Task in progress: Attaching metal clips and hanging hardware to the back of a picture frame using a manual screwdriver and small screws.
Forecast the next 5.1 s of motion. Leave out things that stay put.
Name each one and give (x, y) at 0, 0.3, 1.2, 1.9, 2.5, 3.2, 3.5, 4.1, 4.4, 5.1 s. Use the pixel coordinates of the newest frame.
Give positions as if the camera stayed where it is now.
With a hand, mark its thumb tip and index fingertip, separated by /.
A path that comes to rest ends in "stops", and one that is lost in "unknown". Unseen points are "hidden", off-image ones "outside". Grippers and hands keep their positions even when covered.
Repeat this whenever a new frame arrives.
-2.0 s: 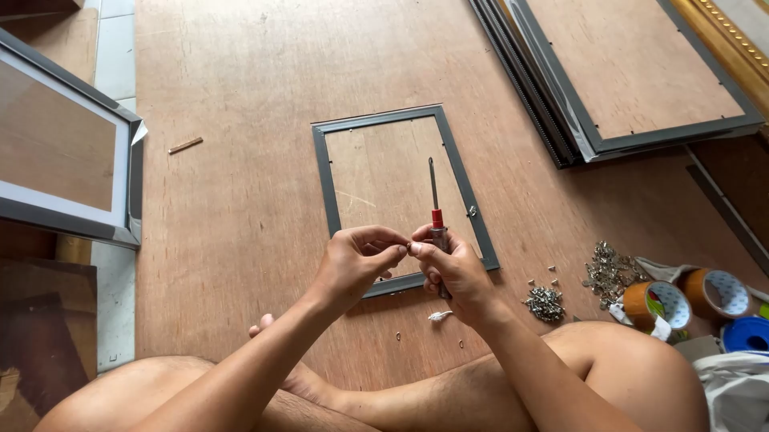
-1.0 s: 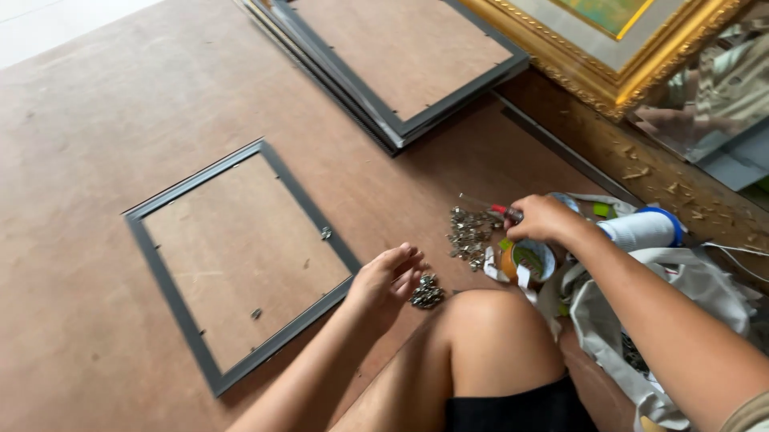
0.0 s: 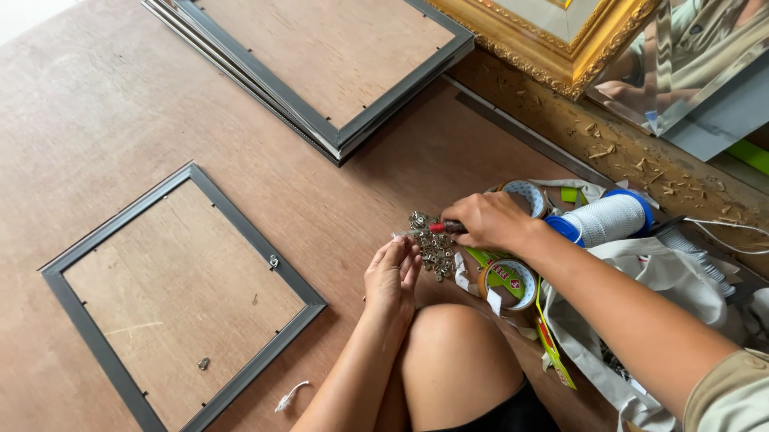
red-collared screwdriver: (437, 227) (444, 215) (138, 372) (155, 351) (146, 365) (150, 360) (163, 356) (155, 369) stops
left hand: (400, 239)/(400, 239) (387, 242)/(389, 241) (73, 404)/(87, 394) (113, 409)/(105, 399) (119, 408)/(111, 403) (90, 431)/outside (106, 430)/(106, 414) outside outside outside
right hand: (457, 237)/(455, 225) (457, 228)/(456, 222) (144, 414)/(144, 403) (139, 385)/(145, 368) (133, 389)/(147, 393) (141, 390)/(150, 379) (157, 385)/(169, 386) (152, 402)/(167, 405) (158, 401)/(173, 403) (162, 403)/(170, 403)

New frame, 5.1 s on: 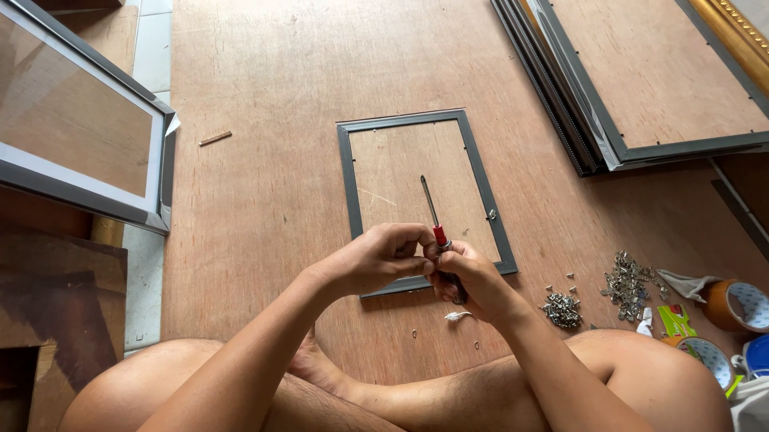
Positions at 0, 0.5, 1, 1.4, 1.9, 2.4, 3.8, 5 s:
red-collared screwdriver: (440, 236) (449, 224) (444, 229) (453, 218) (448, 220) (443, 227) (447, 214) (467, 198)
small metal hanger clip: hidden hidden hidden (422, 233) (414, 235) (406, 231) (416, 233) (423, 224)
left hand: (432, 268)/(430, 264) (428, 253)/(434, 244) (435, 254)/(441, 253) (425, 233)/(420, 230) (414, 238)/(413, 239) (401, 231)/(401, 231) (394, 238)/(400, 215) (427, 232)/(428, 217)
right hand: (433, 259)/(432, 263) (436, 247)/(441, 251) (438, 254)/(437, 261) (433, 236)/(427, 227) (418, 238)/(420, 231) (433, 251)/(434, 243) (418, 237)/(417, 225) (431, 222)/(434, 215)

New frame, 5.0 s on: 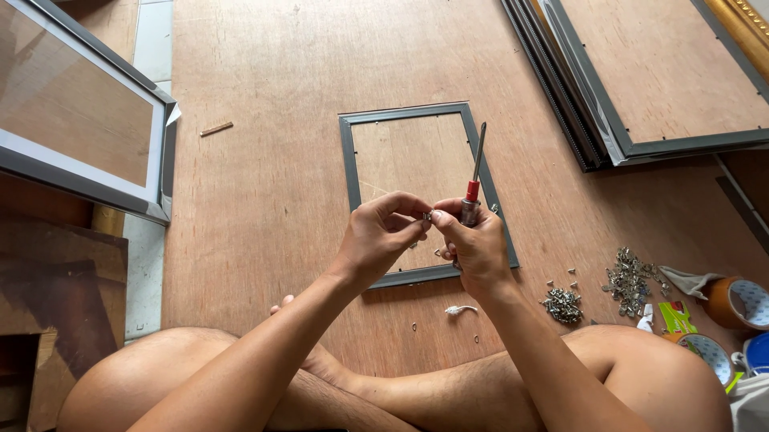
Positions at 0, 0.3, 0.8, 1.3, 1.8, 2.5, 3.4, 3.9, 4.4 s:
red-collared screwdriver: (472, 192) (477, 191) (471, 190) (475, 189) (469, 194) (450, 213) (459, 201) (459, 198) (500, 183)
small metal hanger clip: (427, 217) (431, 218) (433, 218) (434, 218) (415, 212) (427, 214) (423, 215) (425, 222) (411, 224)
left hand: (431, 225)/(432, 210) (429, 227)/(427, 212) (422, 219)/(427, 213) (433, 222)/(432, 210) (409, 217)/(409, 213) (420, 212)/(422, 208) (419, 215)/(419, 209) (421, 223)/(421, 216) (406, 231)/(402, 235)
right hand: (435, 215)/(438, 209) (438, 215)/(442, 209) (438, 219)/(441, 211) (440, 216)/(445, 209) (438, 214)/(438, 199) (441, 222)/(436, 218) (429, 222)/(427, 206) (431, 226)/(431, 209) (485, 209)/(486, 200)

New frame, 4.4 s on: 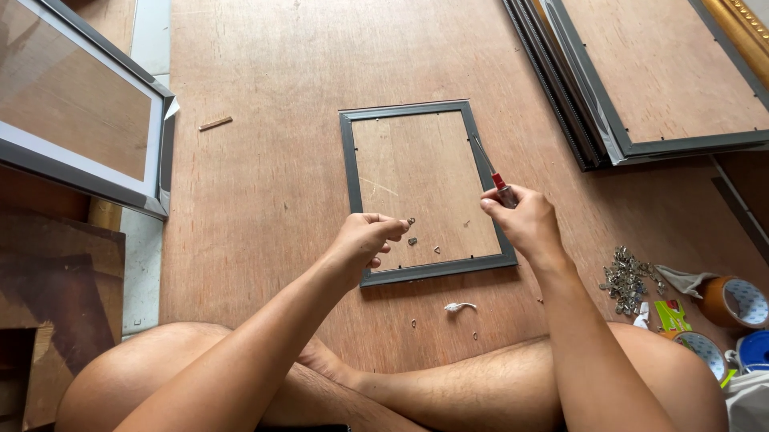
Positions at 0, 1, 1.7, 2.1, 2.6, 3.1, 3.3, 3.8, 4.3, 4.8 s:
red-collared screwdriver: (499, 182) (431, 229) (423, 230) (446, 199) (443, 200) (441, 201) (442, 200) (440, 201) (438, 203) (437, 206)
small metal D-ring: (436, 250) hidden hidden (418, 224) (414, 219) (411, 224) (406, 221) (410, 222) (409, 225) (414, 232)
right hand: (484, 207)/(484, 198) (431, 252)/(438, 248) (426, 249)/(436, 251) (425, 221)/(419, 212) (419, 216)/(417, 211) (418, 223)/(413, 214) (417, 221)/(417, 213) (414, 223)/(417, 216) (412, 226)/(414, 220) (420, 231)/(414, 221)

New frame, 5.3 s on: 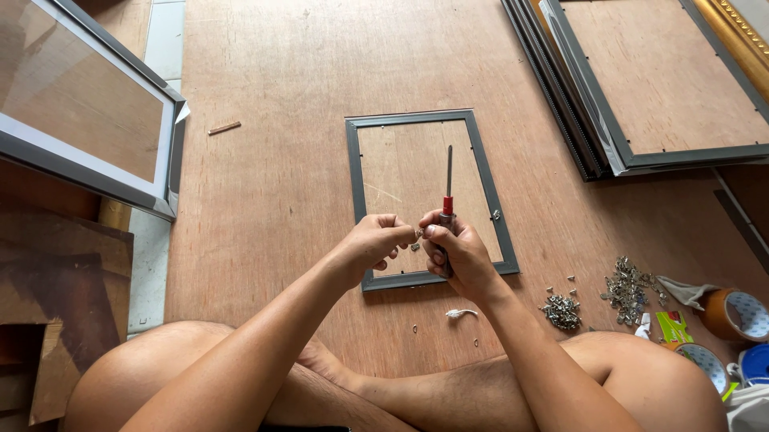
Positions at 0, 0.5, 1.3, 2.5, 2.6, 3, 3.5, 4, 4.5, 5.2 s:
red-collared screwdriver: (448, 208) (448, 209) (452, 212) (450, 209) (454, 206) (445, 209) (451, 205) (447, 207) (443, 209) (436, 220)
right hand: (428, 230)/(424, 222) (423, 230)/(418, 220) (419, 230)/(422, 215) (422, 224)/(425, 219) (425, 216)/(423, 211) (422, 226)/(420, 222) (427, 224)/(425, 214) (430, 226)/(424, 218) (426, 232)/(420, 224) (412, 236)/(413, 228)

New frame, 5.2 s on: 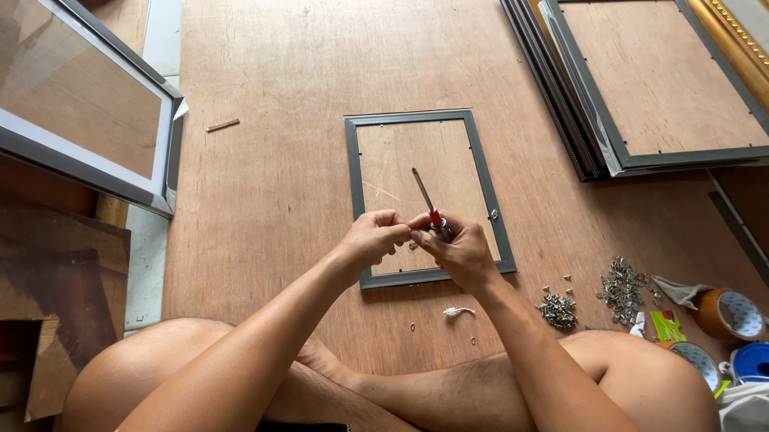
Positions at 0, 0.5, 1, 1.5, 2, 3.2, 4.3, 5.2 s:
red-collared screwdriver: (435, 218) (441, 206) (437, 212) (448, 220) (450, 222) (435, 216) (459, 211) (577, 259)
small metal hanger clip: (410, 229) (412, 228) (409, 236) (416, 232) (420, 232) (417, 238) (420, 216) (540, 287)
left hand: (411, 235)/(408, 238) (410, 233)/(409, 236) (408, 242)/(401, 245) (412, 237)/(410, 242) (414, 241)/(408, 246) (418, 242)/(407, 244) (417, 217)/(413, 214) (534, 286)/(531, 282)
right hand: (412, 235)/(412, 226) (422, 221)/(421, 223) (419, 231)/(415, 229) (421, 234)/(419, 223) (423, 237)/(420, 218) (423, 233)/(422, 237) (437, 223)/(439, 223) (573, 295)/(577, 285)

